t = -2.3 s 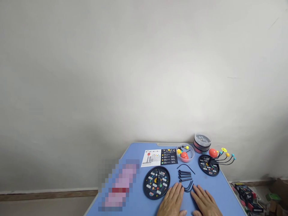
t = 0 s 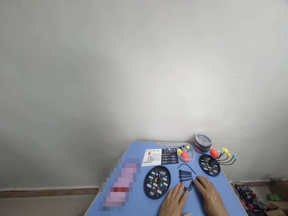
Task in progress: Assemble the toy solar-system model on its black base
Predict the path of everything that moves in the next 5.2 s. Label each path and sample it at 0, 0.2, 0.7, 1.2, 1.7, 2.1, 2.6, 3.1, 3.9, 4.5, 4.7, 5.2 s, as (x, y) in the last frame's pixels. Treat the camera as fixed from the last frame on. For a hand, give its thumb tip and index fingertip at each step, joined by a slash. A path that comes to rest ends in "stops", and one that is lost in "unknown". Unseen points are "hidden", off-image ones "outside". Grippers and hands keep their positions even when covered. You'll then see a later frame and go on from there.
short curved black rod: (189, 187) (189, 187) (190, 187) (189, 187) (189, 190) (188, 193) (189, 195) (190, 192) (190, 190) (188, 191) stops
curved black rod: (191, 189) (191, 189) (193, 192) (193, 195) (193, 197) (192, 200) (192, 204) (192, 203) (191, 191) (189, 193) stops
medium curved black rod: (190, 188) (190, 188) (191, 189) (190, 189) (196, 192) (195, 193) (197, 187) (196, 187) (198, 189) (190, 203) (187, 202) (190, 202)
left hand: (187, 215)/(189, 191) (187, 215)/(188, 191) outside/(189, 194) outside/(189, 195) outside/(188, 196) outside/(187, 199) outside/(186, 200) outside/(188, 195) (181, 192)/(185, 198) (178, 191)/(184, 194) (178, 194)/(185, 197) (181, 205)/(184, 202)
right hand: (205, 192)/(192, 180) (205, 192)/(192, 181) (211, 193)/(195, 182) (207, 191)/(193, 183) (207, 187)/(203, 190) (203, 190)/(198, 189) (206, 188)/(201, 190) (206, 189)/(198, 190) (211, 190)/(201, 191) (198, 210)/(192, 205) (194, 205)/(189, 202) (204, 197)/(198, 196)

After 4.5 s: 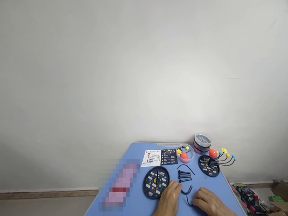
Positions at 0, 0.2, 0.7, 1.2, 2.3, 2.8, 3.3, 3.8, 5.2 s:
medium curved black rod: (189, 203) (185, 202) (188, 203) (187, 200) (186, 198) (187, 198) (188, 195) (190, 195) (187, 193)
left hand: (176, 191)/(183, 195) (177, 195)/(184, 197) (180, 205)/(183, 203) (183, 207)/(183, 198) (182, 207)/(183, 194) (184, 215)/(184, 198) (187, 215)/(187, 195) (187, 214)/(187, 191) (179, 192)/(184, 191)
right hand: (196, 211)/(191, 206) (193, 205)/(188, 202) (202, 198)/(197, 197) (195, 194)/(194, 198) (192, 194)/(188, 188) (196, 194)/(192, 185) (195, 194)/(190, 185) (195, 194)/(192, 184) (192, 185)/(188, 186)

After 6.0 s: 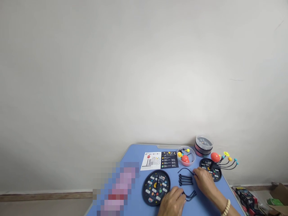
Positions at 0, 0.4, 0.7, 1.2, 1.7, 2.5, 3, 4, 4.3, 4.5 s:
long curved black rod: (186, 169) (186, 168) (186, 168) (190, 168) (193, 199) (195, 215) (194, 211) (197, 204) (198, 201) (198, 201)
left hand: (181, 197)/(184, 204) (181, 196)/(183, 205) (181, 197)/(183, 205) (181, 193)/(183, 180) (184, 199)/(189, 204) (180, 205)/(183, 213) (179, 202)/(182, 209) unknown
right hand: (197, 175)/(194, 176) (198, 174)/(194, 173) (195, 172)/(194, 173) (201, 176)/(197, 178) (202, 200)/(196, 203) (204, 203)/(199, 205) (202, 201)/(198, 203) (184, 157)/(183, 153) (185, 153)/(186, 150) (190, 154)/(188, 154)

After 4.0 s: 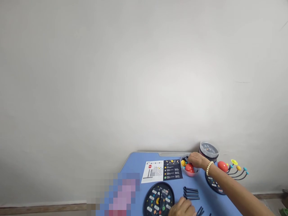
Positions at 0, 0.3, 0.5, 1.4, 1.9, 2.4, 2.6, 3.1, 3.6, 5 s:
small thin bent black rod: hidden hidden (192, 163) (199, 198) (208, 211) outside outside outside outside outside
right hand: (189, 166)/(188, 161) (190, 161)/(191, 157) (195, 163)/(194, 163) (201, 197)/(201, 196) (208, 203)/(206, 199) (205, 212)/outside (205, 213)/(203, 215) (207, 214)/(203, 213) outside outside

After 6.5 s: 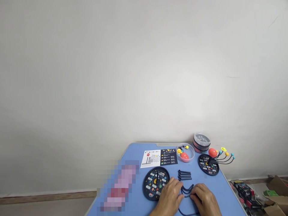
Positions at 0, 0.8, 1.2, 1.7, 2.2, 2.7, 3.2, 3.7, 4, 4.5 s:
medium curved black rod: (188, 193) (188, 193) (188, 193) (188, 193) (188, 193) (186, 192) (192, 193) (195, 185) (194, 183) (195, 187)
left hand: (180, 197)/(184, 187) (182, 196)/(184, 192) (178, 201)/(181, 199) (182, 203)/(178, 209) (179, 204)/(182, 202) (180, 202)/(182, 206) (180, 198)/(185, 198) (183, 192)/(186, 193) (180, 193)/(187, 189) (173, 199)/(184, 190)
right hand: (193, 194)/(192, 197) (197, 189)/(194, 186) (197, 195)/(194, 192) (194, 201)/(196, 209) (194, 190)/(192, 197) (194, 192)/(192, 199) (203, 194)/(197, 198) (203, 187)/(200, 191) (201, 182)/(198, 187) (202, 185)/(200, 191)

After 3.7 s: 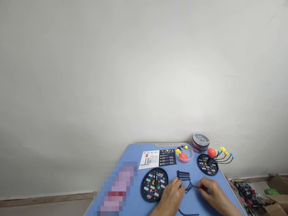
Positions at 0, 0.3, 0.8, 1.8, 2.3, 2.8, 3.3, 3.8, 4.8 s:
medium curved black rod: (194, 186) (192, 183) (193, 188) (185, 193) (186, 193) (186, 193) (186, 193) hidden hidden
left hand: (182, 193)/(184, 194) (179, 194)/(185, 190) (171, 201)/(183, 191) (179, 206)/(182, 200) (180, 207)/(182, 198) (179, 210)/(181, 202) (175, 212)/(179, 211) (174, 212)/(179, 211) (183, 189)/(180, 200)
right hand: (201, 188)/(199, 192) (200, 182)/(197, 188) (201, 186)/(199, 192) (193, 192)/(193, 198) (202, 181)/(197, 185) (201, 195)/(197, 198) (197, 197)/(193, 198) (191, 196)/(189, 201) (188, 190)/(186, 185)

